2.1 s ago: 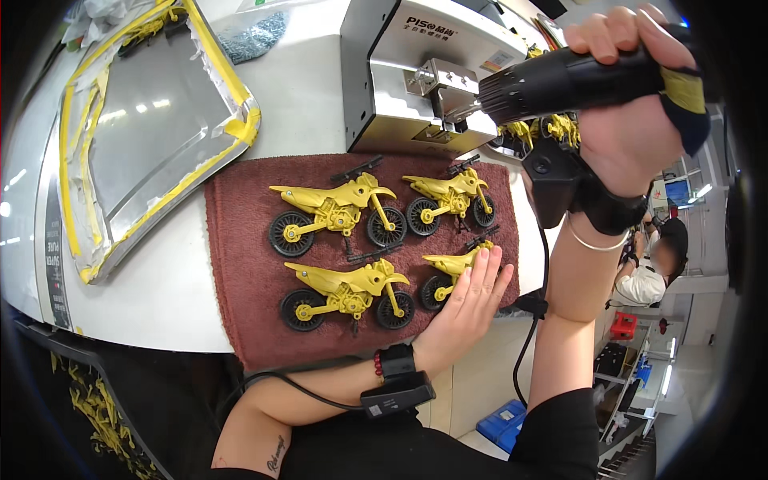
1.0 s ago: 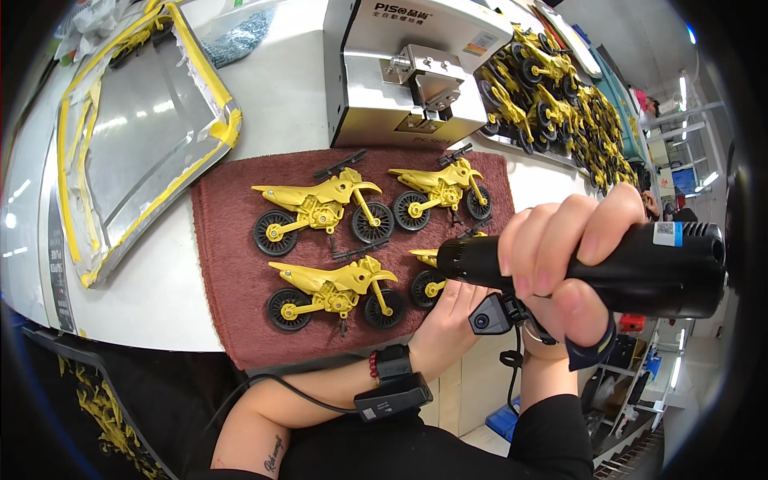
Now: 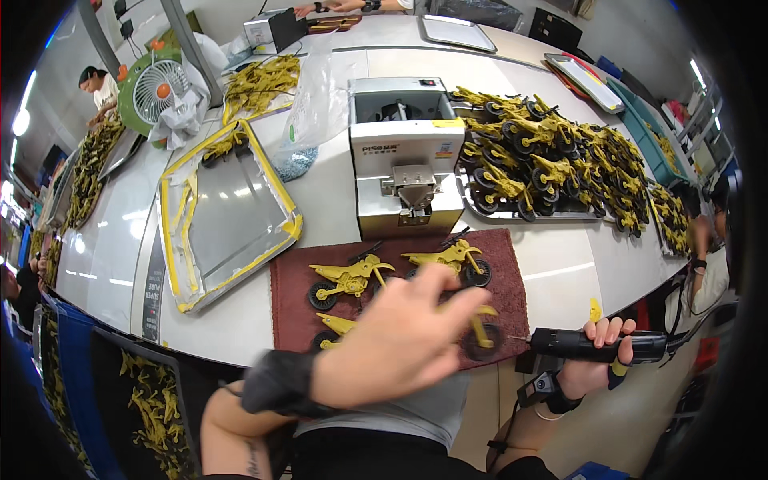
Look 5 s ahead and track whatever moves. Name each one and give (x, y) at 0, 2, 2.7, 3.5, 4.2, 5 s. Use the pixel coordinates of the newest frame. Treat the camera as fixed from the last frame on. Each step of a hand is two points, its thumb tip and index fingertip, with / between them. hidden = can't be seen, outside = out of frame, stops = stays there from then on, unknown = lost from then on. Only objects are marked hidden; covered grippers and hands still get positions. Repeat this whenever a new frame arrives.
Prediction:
black electric screwdriver: (596, 346) (564, 330) (582, 353) (508, 125) (448, 301) (444, 319)
yellow toy motorcycle: (226, 145) (226, 145) (217, 148) (396, 305) (400, 303) (420, 302)
left hand: (451, 349)/(479, 291) (117, 400)/(98, 380) (216, 169)/(206, 150) (385, 335)/(381, 294) (384, 324)/(384, 294) (395, 321)/(394, 294)
right hand: (626, 341)/(628, 326) (608, 323)/(607, 315) (615, 344)/(615, 334) (482, 107)/(494, 89) (443, 335)/(495, 278) (435, 358)/(484, 300)

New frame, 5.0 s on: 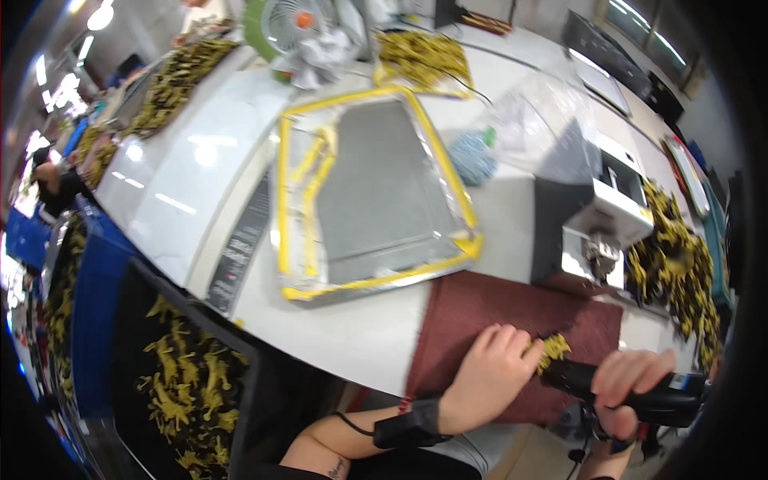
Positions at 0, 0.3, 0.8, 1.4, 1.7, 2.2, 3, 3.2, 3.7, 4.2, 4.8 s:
black electric screwdriver: (624, 390) (658, 363) (653, 345) (663, 330) (713, 288) (691, 248) (656, 347) (658, 342) (667, 342) (696, 254) (660, 379)
left hand: (527, 367)/(535, 341) (525, 365)/(536, 340) (524, 362)/(537, 339) (521, 369)/(534, 343) (518, 370)/(534, 344) (517, 371)/(534, 344) (518, 371)/(534, 344) (518, 371)/(537, 345) (508, 366)/(526, 340) (515, 370)/(534, 344) (516, 370)/(534, 345)
right hand: (622, 419)/(645, 379) (688, 374)/(699, 343) (648, 347)/(661, 315) (658, 341)/(659, 307) unknown

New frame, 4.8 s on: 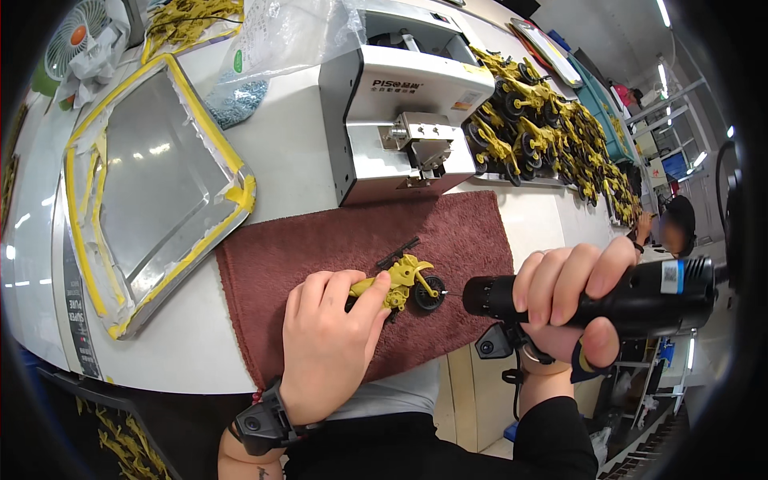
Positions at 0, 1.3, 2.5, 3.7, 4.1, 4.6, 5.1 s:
black electric screwdriver: (588, 298) (584, 133) (569, 215) (545, 271) (560, 107) (461, 260) (461, 269)
yellow toy motorcycle: (398, 283) (416, 286) (388, 309) (380, 306) (383, 307) (370, 309) (373, 307)
left hand: (377, 314)/(383, 279) (453, 342)/(441, 277) (445, 336)/(426, 282) (434, 320)/(435, 279) (425, 321)/(430, 277) (438, 327)/(435, 279) (440, 326)/(439, 294)
right hand: (611, 343)/(604, 277) (625, 113)/(603, 80) (623, 202)/(594, 156) (643, 316)/(624, 245) (577, 69)/(564, 64) (466, 309)/(466, 227) (400, 338)/(424, 251)

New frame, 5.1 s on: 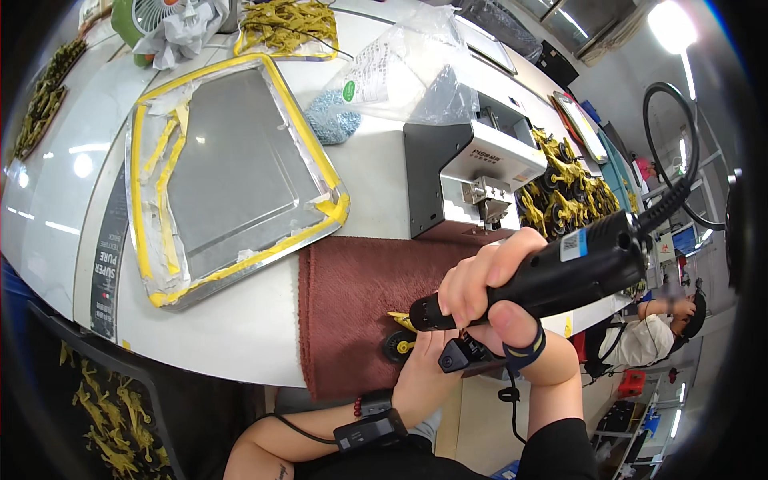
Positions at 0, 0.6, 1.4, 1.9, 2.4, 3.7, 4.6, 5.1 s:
black electric screwdriver: (534, 278) (593, 301) (533, 323) (534, 327) (535, 326) (527, 324) (578, 310) (582, 301)
yellow toy motorcycle: (410, 330) (394, 324) (384, 282) hidden hidden hidden hidden hidden
metal tray with yellow tape: (230, 178) (230, 178) (230, 178) (230, 178) (215, 162) hidden hidden hidden
left hand: (465, 354)/(471, 325) (448, 366)/(462, 315) (362, 330)/(357, 254) unknown
right hand: (501, 316)/(506, 270) (594, 343)/(593, 286) (562, 311)/(553, 305) (560, 313)/(551, 308) (559, 317)/(548, 310) (565, 311)/(549, 303) (565, 309)/(557, 317) (560, 310)/(557, 319)

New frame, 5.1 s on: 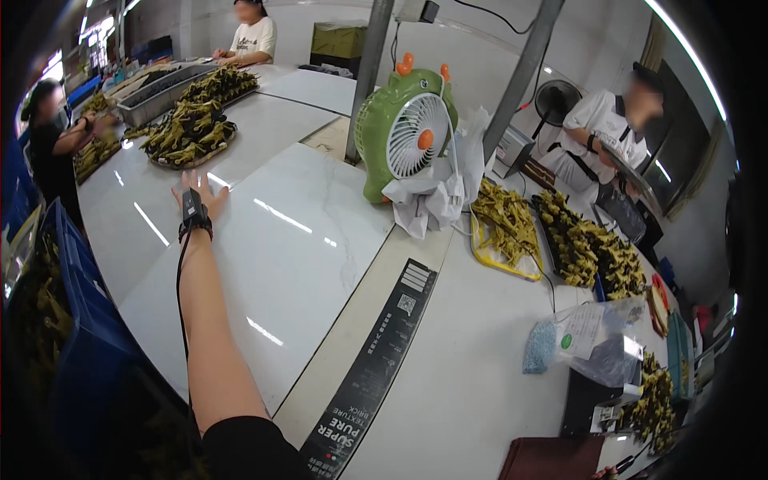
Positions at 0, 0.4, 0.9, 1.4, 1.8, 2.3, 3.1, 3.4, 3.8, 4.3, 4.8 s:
black electric screwdriver: (624, 463) (621, 465) (617, 467) (613, 470) outside (588, 478) (595, 474) (590, 477) stops
tray piled with toy motorcycles: (190, 136) (188, 141) (189, 144) (197, 160) (221, 179) (291, 270) (480, 376) (498, 380) (495, 374) stops
left hand: (223, 191)/(200, 173) (216, 191)/(200, 162) (206, 180)/(197, 174) (202, 199)/(201, 199) (222, 223)/(220, 223) (267, 337)/(263, 336) (414, 435)/(411, 433) (446, 454)/(425, 434) (438, 387)/(456, 299) (454, 363)/(460, 303) (493, 381)/(515, 313)

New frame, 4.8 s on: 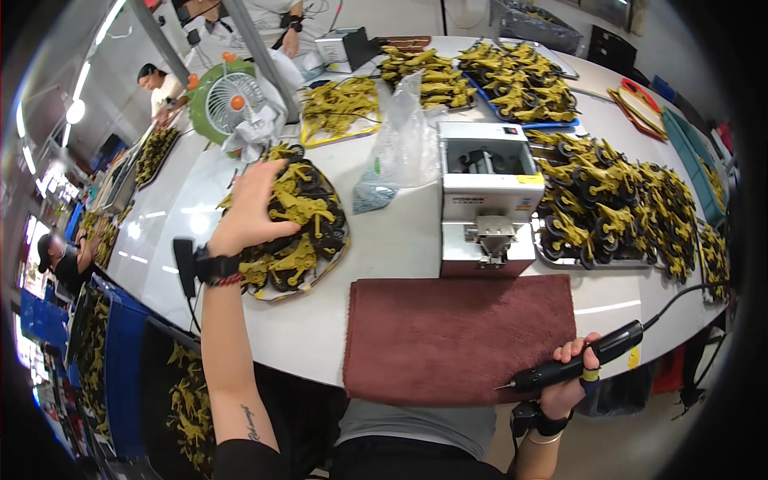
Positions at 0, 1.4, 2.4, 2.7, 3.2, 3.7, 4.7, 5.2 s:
yellow toy motorcycle: hidden hidden hidden hidden hidden (431, 291) (513, 312) (513, 312)
yellow toy motorcycle: hidden hidden hidden hidden hidden (404, 305) (439, 307) (439, 307)
yellow toy motorcycle: hidden hidden hidden hidden hidden (378, 301) (415, 330) (421, 344)
yellow toy motorcycle: hidden hidden (304, 269) (307, 266) (298, 257) (352, 317) (383, 340) (466, 383)
left hand: (294, 228)/(281, 168) (306, 241)/(295, 197) (308, 283)/(291, 237) (307, 289)/(294, 234) (301, 281)/(293, 253) (365, 342)/(387, 299) (391, 361)/(386, 333) (459, 387)/(478, 339)

